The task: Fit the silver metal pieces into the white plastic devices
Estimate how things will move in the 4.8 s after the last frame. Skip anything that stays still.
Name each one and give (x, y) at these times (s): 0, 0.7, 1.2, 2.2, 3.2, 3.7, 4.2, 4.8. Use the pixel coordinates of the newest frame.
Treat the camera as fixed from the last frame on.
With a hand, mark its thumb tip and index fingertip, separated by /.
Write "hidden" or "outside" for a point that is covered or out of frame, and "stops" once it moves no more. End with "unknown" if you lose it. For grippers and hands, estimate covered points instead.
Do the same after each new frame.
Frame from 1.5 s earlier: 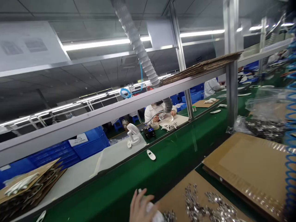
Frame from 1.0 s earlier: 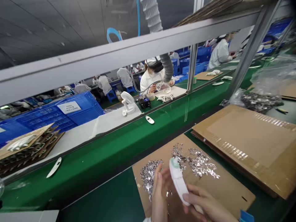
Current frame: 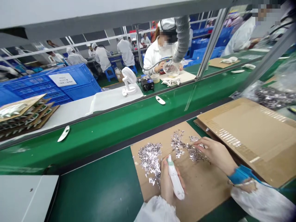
white plastic device with green band: (177, 181) (177, 183) (177, 183) (181, 193) (178, 185) (179, 186) (182, 192) (176, 185)
small screwdriver with pale handle: hidden hidden hidden hidden (183, 173) (185, 178) (187, 177) (190, 175)
right hand: (195, 147)/(194, 148) (181, 182)/(177, 185) (183, 183)/(179, 184) (164, 153)/(164, 156) (176, 174)/(177, 178) (180, 179)/(181, 184) (185, 180)/(184, 184) (203, 149)/(214, 170)

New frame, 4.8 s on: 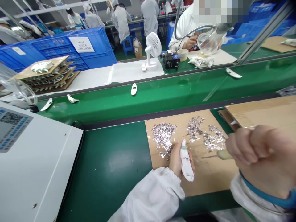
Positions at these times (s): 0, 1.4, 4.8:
small screwdriver with pale handle: (219, 155) (204, 153) hidden
left hand: (179, 140)/(190, 154) (180, 140)/(190, 156) (144, 114)/(145, 110)
right hand: (254, 131)/(255, 157) (245, 137)/(243, 164) unknown

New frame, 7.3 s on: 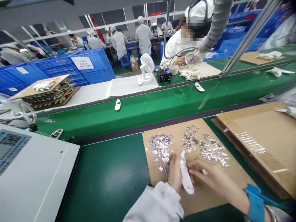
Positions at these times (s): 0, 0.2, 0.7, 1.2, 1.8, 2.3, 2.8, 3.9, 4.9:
white plastic device with green band: (186, 173) (186, 173) (185, 173) (188, 182) (184, 174) stops
small screwdriver with pale handle: (204, 171) (203, 172) (205, 161) (198, 151) (190, 141) (194, 165) (193, 166) (216, 170) (198, 167)
left hand: (178, 151)/(185, 158) (179, 151)/(185, 158) (177, 152)/(187, 160) (185, 160)/(192, 165) (176, 153)/(189, 161) (174, 153)/(189, 165) (174, 154)/(187, 166) (175, 152)/(187, 161) (175, 152)/(189, 167)
right hand: (191, 170)/(188, 169) (190, 171)/(187, 172) (192, 157)/(186, 156) (174, 148)/(173, 151) (180, 143)/(178, 143) (182, 164)/(181, 163) (182, 166)/(181, 166) (213, 148)/(222, 166) (218, 149)/(225, 176)

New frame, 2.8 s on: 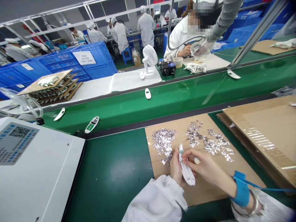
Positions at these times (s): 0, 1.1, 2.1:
small screwdriver with pale handle: (196, 160) (221, 165) (202, 161)
right hand: (184, 160)/(184, 160) (219, 143)/(227, 160) (224, 144)/(231, 171)

